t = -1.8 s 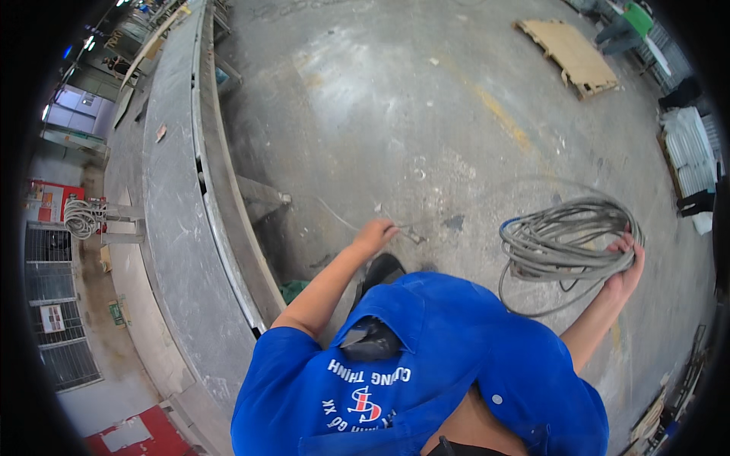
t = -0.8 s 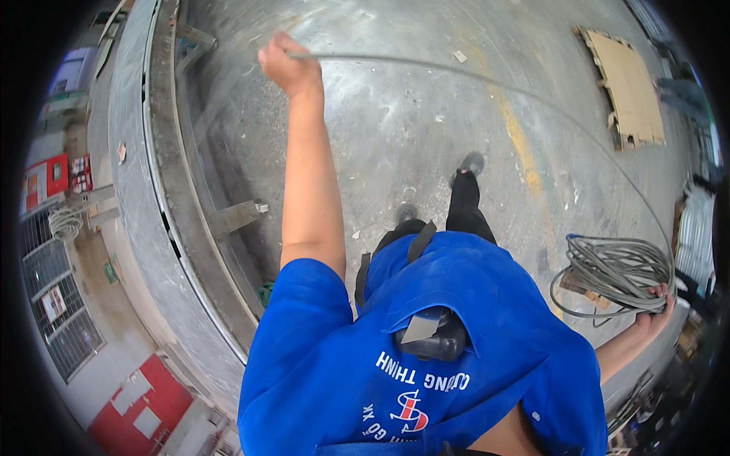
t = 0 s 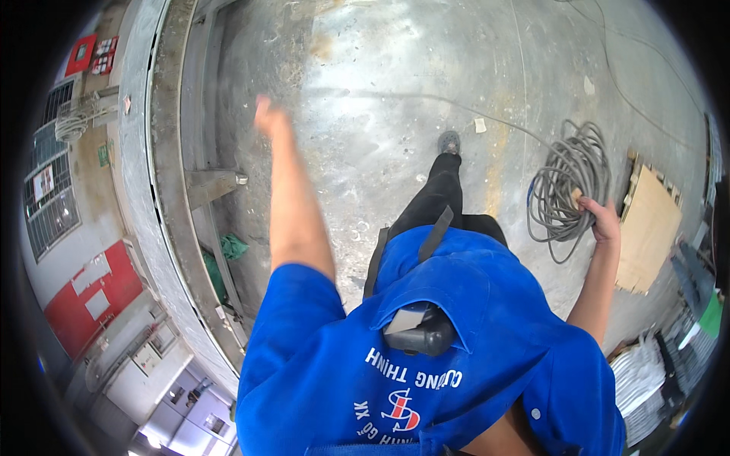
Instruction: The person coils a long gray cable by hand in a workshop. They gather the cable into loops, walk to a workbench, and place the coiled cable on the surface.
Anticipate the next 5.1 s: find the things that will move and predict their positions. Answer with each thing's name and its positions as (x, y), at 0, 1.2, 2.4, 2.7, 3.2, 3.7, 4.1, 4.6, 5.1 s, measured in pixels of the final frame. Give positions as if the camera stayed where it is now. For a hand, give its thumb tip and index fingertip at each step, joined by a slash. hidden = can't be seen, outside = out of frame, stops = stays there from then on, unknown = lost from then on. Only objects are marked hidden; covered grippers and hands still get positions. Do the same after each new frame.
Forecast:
long gray cable coil with wooden socket block: (568, 188) (676, 179) (661, 116) hidden (703, 181) (688, 149) hidden hidden (697, 169)
left hand: (269, 98)/(272, 95) (477, 95)/(468, 94) outside (494, 41)/(481, 57) (675, 135)/(656, 119) unknown
right hand: (585, 201)/(586, 191) (694, 187)/(690, 184) unknown

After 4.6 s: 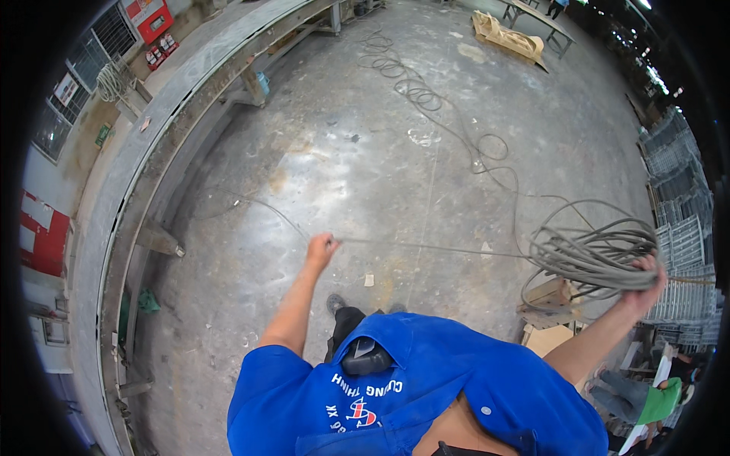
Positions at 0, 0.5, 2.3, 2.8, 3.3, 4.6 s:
long gray cable coil with wooden socket block: (591, 256) (482, 262) (418, 228) (413, 156) (456, 133) (374, 40)
left hand: (341, 246)/(333, 245) (551, 215)/(549, 188) (443, 142)/(454, 127) (347, 174)/(340, 174) (359, 208)/(354, 213) (382, 13)/(383, 11)
right hand: (659, 266)/(653, 249) (568, 236)/(516, 219) (453, 208)/(436, 195) (459, 113)/(428, 108) (539, 73)/(515, 59) (383, 13)/(375, 21)

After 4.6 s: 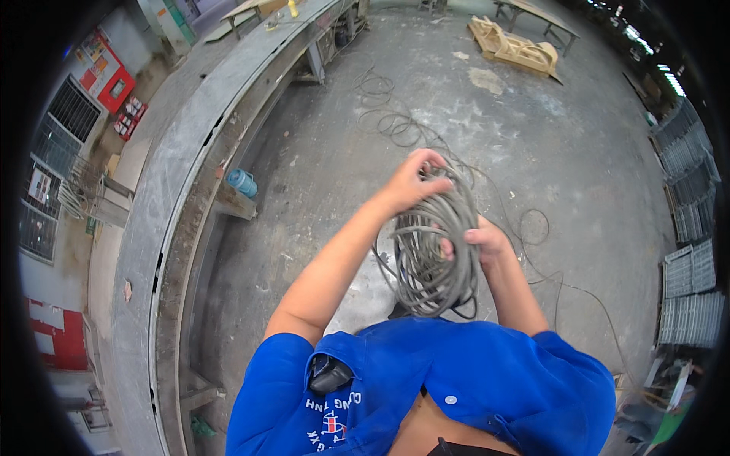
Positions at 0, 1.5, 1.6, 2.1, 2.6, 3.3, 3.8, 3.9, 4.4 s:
long gray cable coil with wooden socket block: (431, 242) (322, 79) (311, 83) (299, 112) (307, 119) (289, 134) (289, 134) (289, 134) hidden
left hand: (447, 185)/(443, 167) (225, 134)/(224, 133) (223, 121)/(222, 119) (241, 109)/(229, 103) (239, 111)/(229, 104) (240, 111)/(229, 108) (276, 40)/(293, 43) (266, 14)/(285, 11) (338, 138)/(350, 139)
right hand: (468, 235)/(439, 222) (315, 75)/(314, 78) (305, 77)/(303, 79) (289, 104)/(293, 108) (284, 121)/(287, 120) (284, 136)/(290, 143) (284, 67)/(291, 55) (315, 87)/(328, 85) (369, 159)/(370, 133)

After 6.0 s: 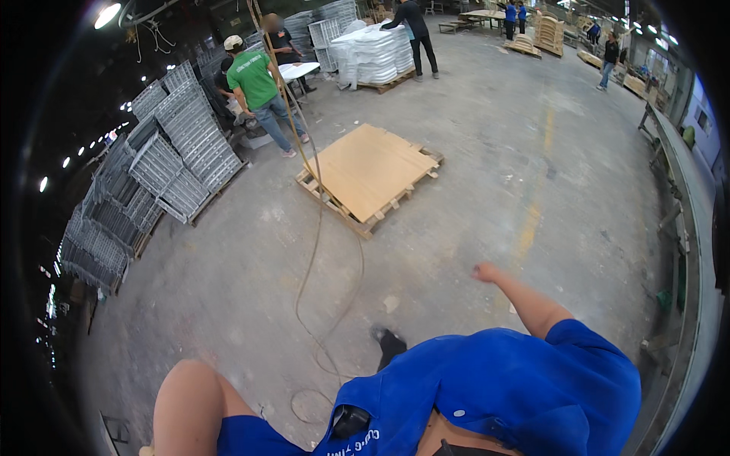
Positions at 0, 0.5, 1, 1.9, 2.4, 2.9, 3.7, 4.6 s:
gray-brown air hose with coupler: (310, 268) (310, 268) (259, 65) (222, 104) (216, 113) (268, 123) (276, 57) (286, 86)
yellowish air hose with coupler: (360, 268) (360, 268) (360, 268) (236, 85) (236, 85) (264, 89) (255, 40) (254, 59)
right hand: (470, 279)/(473, 273) (325, 106)/(326, 109) outside (197, 7)/(198, 10) (199, 7)/(196, 9) (222, 5)/(219, 7) (234, 2)/(233, 5) (233, 8)/(234, 13)

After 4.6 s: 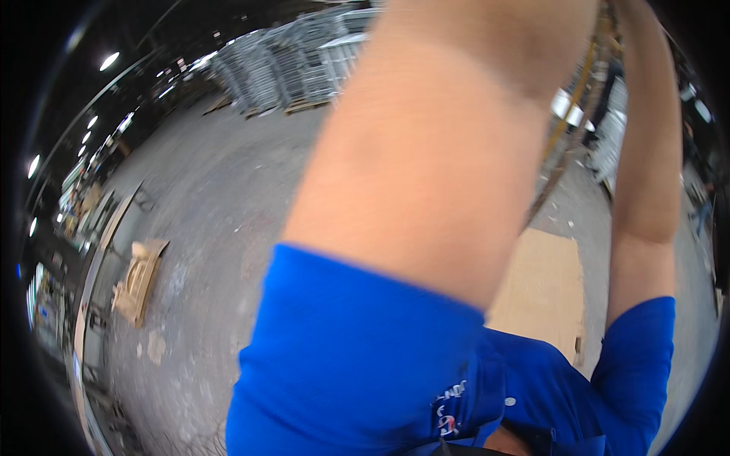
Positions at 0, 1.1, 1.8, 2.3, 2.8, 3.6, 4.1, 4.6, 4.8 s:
gray-brown air hose with coupler: (553, 177) (447, 321) outside hidden hidden outside (272, 422) (299, 433) (295, 452)
yellowish air hose with coupler: (565, 125) (446, 298) (382, 392) (354, 408) (410, 400) (384, 433) outside stops
left hand: (541, 32)/outside (425, 340)/(421, 334) outside unknown

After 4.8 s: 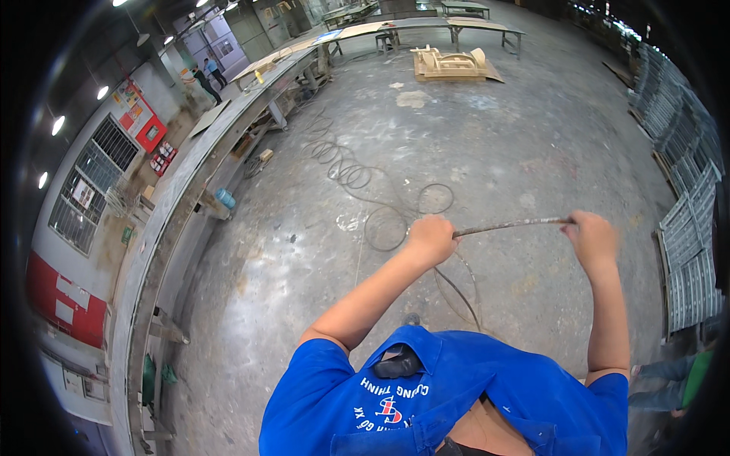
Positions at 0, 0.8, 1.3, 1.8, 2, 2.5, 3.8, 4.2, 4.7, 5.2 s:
gray-brown air hose with coupler: (479, 230) (477, 224) (456, 205) (472, 216) (473, 228) (509, 234) (525, 276) (520, 252) (656, 246) (524, 264)
left hand: (461, 238)/(448, 237) (461, 244)/(451, 248) (494, 231)/(501, 233) (530, 251)/(523, 250) (534, 260)/(527, 257) (526, 293)/(527, 287) (528, 241)/(532, 243) (510, 190)/(520, 190) (448, 257)/(446, 259) (514, 199)/(522, 186)
right hand: (569, 221)/(575, 214) (587, 292)/(586, 289) (528, 278)/(510, 271) (533, 252)/(514, 258) (549, 253)/(524, 265) (550, 253)/(540, 265) (564, 263)/(567, 256) (583, 252)/(585, 253) (681, 310)/(667, 325) (578, 271)/(577, 275)

